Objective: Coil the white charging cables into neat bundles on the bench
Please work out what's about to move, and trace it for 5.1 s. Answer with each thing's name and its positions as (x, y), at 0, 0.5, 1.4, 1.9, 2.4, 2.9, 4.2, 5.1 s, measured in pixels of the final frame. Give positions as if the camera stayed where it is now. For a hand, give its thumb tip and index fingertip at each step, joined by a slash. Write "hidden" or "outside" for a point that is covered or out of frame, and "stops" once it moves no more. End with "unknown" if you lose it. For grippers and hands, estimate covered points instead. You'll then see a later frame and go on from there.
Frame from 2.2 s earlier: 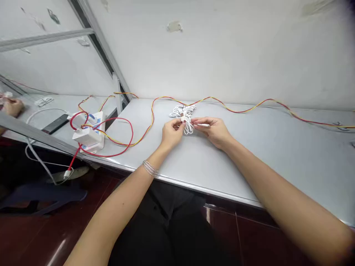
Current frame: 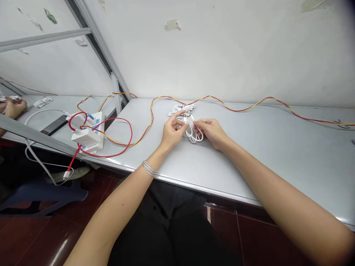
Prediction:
left hand: (190, 124)/(186, 112) (189, 121)/(184, 115) (188, 126)/(185, 124) (187, 125)/(184, 122) (187, 127)/(186, 122) (188, 126)/(183, 119) (190, 125)/(185, 120) (183, 123)/(183, 116)
right hand: (190, 123)/(195, 130) (189, 121)/(195, 129) (189, 126)/(192, 123) (188, 129)/(190, 124) (190, 130)/(192, 125) (189, 131)/(193, 126) (189, 131)/(193, 126) (195, 121)/(196, 121)

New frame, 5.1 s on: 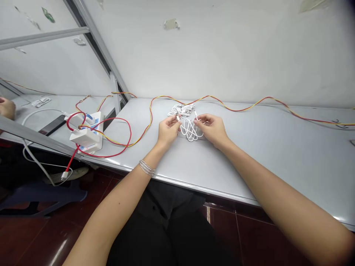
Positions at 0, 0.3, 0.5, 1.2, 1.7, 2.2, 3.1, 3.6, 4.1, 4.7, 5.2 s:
white charging cable: (190, 129) (190, 128) (190, 127) (190, 126) (192, 123) (195, 122) (195, 125) (194, 124) (188, 128) (192, 127) (192, 126)
left hand: (182, 123)/(182, 116) (184, 122)/(180, 116) (186, 121)/(180, 116) (185, 118)/(184, 115) (188, 116)/(188, 122) (190, 121)/(190, 128) (190, 135)/(190, 129) (180, 134)/(185, 125) (183, 130)/(184, 127) (192, 126)/(191, 123) (191, 122)/(188, 126)
right hand: (194, 121)/(195, 120) (197, 117)/(198, 115) (195, 121)/(196, 118) (195, 122)/(194, 119) (200, 120)/(198, 116) (201, 119)/(201, 113) (202, 123)/(200, 119) (204, 114)/(208, 112) (193, 128)/(188, 128) (192, 123)/(191, 122) (195, 122)/(193, 119)

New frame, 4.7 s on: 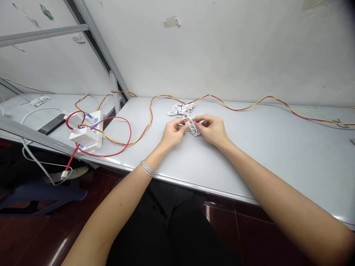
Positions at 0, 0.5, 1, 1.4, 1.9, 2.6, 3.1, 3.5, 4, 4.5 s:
left hand: (192, 125)/(192, 123) (192, 121)/(188, 126) (193, 120)/(189, 122) (194, 123)/(189, 122) (185, 128)/(187, 119) (193, 133)/(191, 127) (179, 125)/(177, 117) (180, 131)/(180, 122) (181, 130)/(181, 123) (182, 132)/(182, 125)
right hand: (193, 122)/(192, 121) (196, 121)/(193, 118) (198, 119)/(197, 116) (195, 123)/(190, 122) (196, 126)/(189, 125) (195, 122)/(194, 121) (199, 119)/(198, 116) stops

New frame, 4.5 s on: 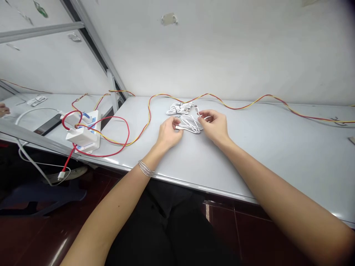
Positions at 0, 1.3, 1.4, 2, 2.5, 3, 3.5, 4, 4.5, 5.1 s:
left hand: (181, 131)/(181, 124) (180, 128)/(178, 118) (180, 129)/(178, 120) (184, 132)/(186, 129) (187, 129)/(187, 125) (187, 129)/(186, 127) (195, 132)/(188, 131) (192, 127)/(192, 123) (193, 129)/(190, 122) (193, 129)/(189, 125)
right hand: (199, 118)/(197, 115) (191, 123)/(193, 121) (192, 122)/(194, 120) stops

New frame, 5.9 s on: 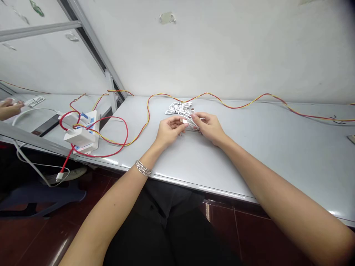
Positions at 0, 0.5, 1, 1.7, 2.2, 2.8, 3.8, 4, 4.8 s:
left hand: (191, 125)/(186, 121) (190, 122)/(186, 120) (189, 122)/(185, 120) (186, 119)/(187, 121) (186, 119)/(185, 124) (187, 118)/(185, 125) (186, 119)/(184, 126) (186, 118)/(184, 126) (184, 119)/(183, 127)
right hand: (189, 114)/(188, 121) (194, 114)/(193, 117) (193, 115)/(193, 118) (196, 120)/(194, 118) (194, 120)/(193, 119) stops

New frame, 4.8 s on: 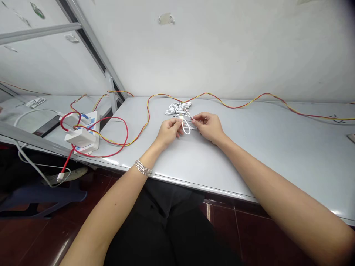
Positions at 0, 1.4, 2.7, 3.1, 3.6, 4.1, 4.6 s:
white charging cable: (187, 123) (188, 129) (191, 127) (193, 130) (189, 125) (187, 126) (185, 125)
left hand: (183, 119)/(183, 127) (183, 131)/(184, 136) (190, 132)/(189, 136) (191, 133)/(193, 137) (186, 129)/(192, 126) (185, 131)/(188, 127) (184, 129)/(184, 126)
right hand: (193, 121)/(191, 121) (190, 123)/(191, 125) (189, 125)/(200, 133) (189, 129)/(198, 137) (186, 127)/(187, 129) (185, 129)/(185, 130) (184, 127)/(183, 128)

